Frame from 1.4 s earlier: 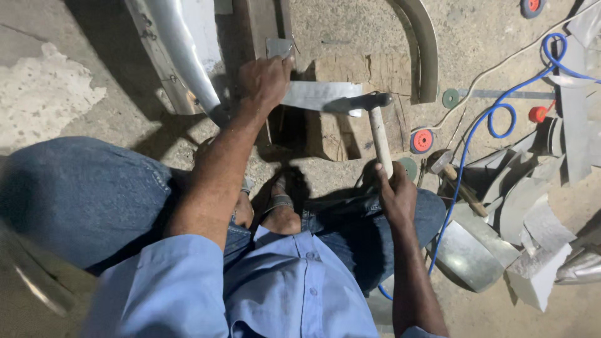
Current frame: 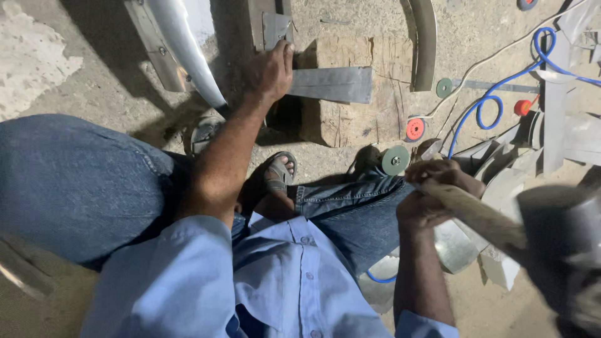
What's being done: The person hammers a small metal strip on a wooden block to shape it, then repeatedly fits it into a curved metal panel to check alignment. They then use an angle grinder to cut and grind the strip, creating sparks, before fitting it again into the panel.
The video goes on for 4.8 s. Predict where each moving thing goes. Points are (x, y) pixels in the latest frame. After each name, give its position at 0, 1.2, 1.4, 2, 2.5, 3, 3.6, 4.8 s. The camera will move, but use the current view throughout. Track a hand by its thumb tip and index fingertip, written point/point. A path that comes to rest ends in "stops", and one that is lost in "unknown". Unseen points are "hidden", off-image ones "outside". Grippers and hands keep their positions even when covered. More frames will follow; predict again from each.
tapered sheet metal strip: (317, 84) (282, 72) (287, 71) (332, 69) (242, 37) (198, 25) (197, 25) (194, 39)
ball-peen hammer with white handle: (488, 225) (366, 110) (392, 112) (378, 137) stops
left hand: (295, 44)/(293, 46) (263, 31)/(258, 30) (273, 31)/(260, 47) (305, 87)/(300, 119) (238, 174)/(218, 163) (235, 190)/(219, 179) (231, 198)/(228, 171) (222, 208)/(237, 164)
right hand: (428, 200)/(426, 173) (377, 137)/(382, 142) (384, 138)/(372, 153) (337, 89)/(336, 64) (245, 45)/(248, 24) (194, 41)/(207, 12) (192, 41)/(206, 14) (179, 55)/(204, 14)

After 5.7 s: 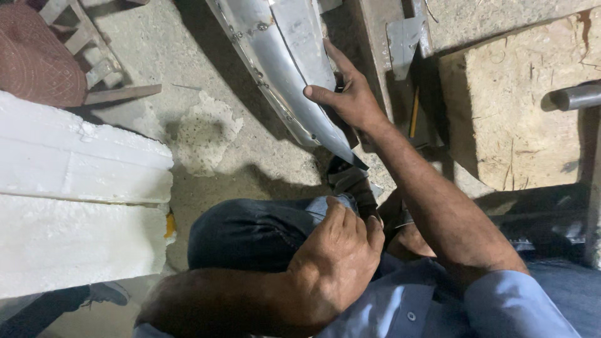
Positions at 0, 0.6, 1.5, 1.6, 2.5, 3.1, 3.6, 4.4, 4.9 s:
left hand: (358, 266)/(370, 219) (352, 271)/(370, 220) (360, 265)/(373, 216) (360, 267)/(371, 219) (365, 259)/(371, 218) (363, 264)/(372, 217) (358, 264)/(370, 218) (364, 259)/(369, 213) (367, 249)/(368, 211)

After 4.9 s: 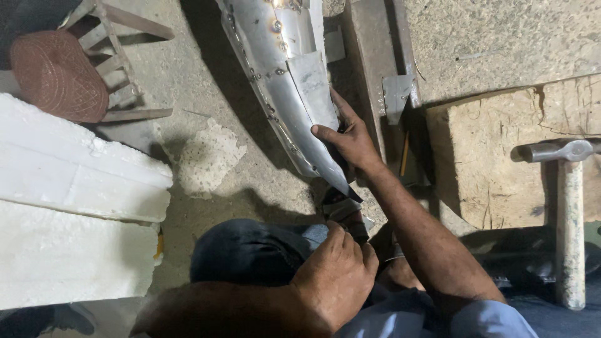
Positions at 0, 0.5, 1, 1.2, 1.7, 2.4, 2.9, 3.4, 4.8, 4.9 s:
left hand: (359, 280)/(361, 242) (358, 281)/(362, 242) (360, 282)/(364, 243) (362, 284)/(366, 244) (351, 295)/(360, 247) (354, 295)/(364, 246) (351, 299)/(363, 248) (345, 298)/(365, 247) (354, 291)/(365, 242) (357, 290)/(366, 241)

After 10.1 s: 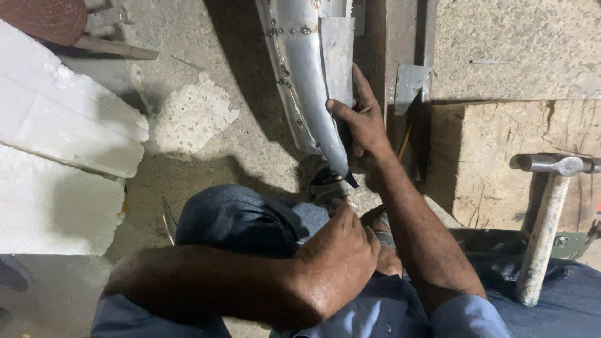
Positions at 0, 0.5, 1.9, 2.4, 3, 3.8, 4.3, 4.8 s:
tapered sheet metal strip: (339, 80) (336, 79) (336, 80) (337, 80) (430, 176) (444, 118) (482, 164) (482, 164)
ball-peen hammer with white handle: (547, 223) (547, 223) (547, 223) (547, 223) (547, 223) outside outside outside
left hand: (344, 271)/(356, 230) (344, 270)/(356, 229) (339, 271)/(348, 234) (354, 258)/(351, 234) (387, 178)/(381, 150) (437, 146)/(410, 144) outside outside
right hand: (329, 106)/(353, 66) (326, 107)/(350, 65) (326, 108)/(350, 67) (327, 107)/(348, 63) (451, 208)/(478, 193) outside (474, 256)/(475, 254) (499, 243)/(495, 238)

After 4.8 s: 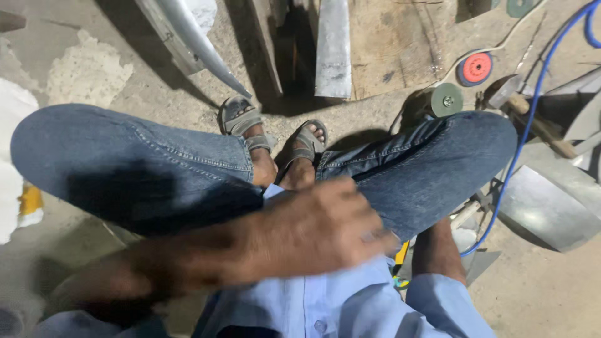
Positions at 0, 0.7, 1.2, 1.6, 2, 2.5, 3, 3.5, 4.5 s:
tapered sheet metal strip: (333, 36) (333, 36) (333, 36) (333, 36) (333, 36) (333, 36) (333, 36) (333, 36) (361, 74)
blue angle grinder with green disc: (447, 102) outside (493, 138) (527, 176) (495, 196) (477, 179) (511, 208) (459, 196) (425, 189)
left hand: (367, 240)/(371, 236) (464, 239)/(473, 182) (442, 212)/(434, 174) (466, 254)/(444, 203) (342, 68)/(320, 45) (422, 232)/(416, 194) (441, 276)/(425, 253) (370, 115)/(367, 98) (359, 113)/(354, 127)
right hand: (411, 139)/(409, 139) outside/(596, 224) (522, 145)/(473, 123) (582, 183)/(510, 158) (556, 202)/(483, 177) (511, 187)/(463, 172) (555, 221)/(487, 198) (451, 197)/(447, 195) (410, 198)/(430, 180)

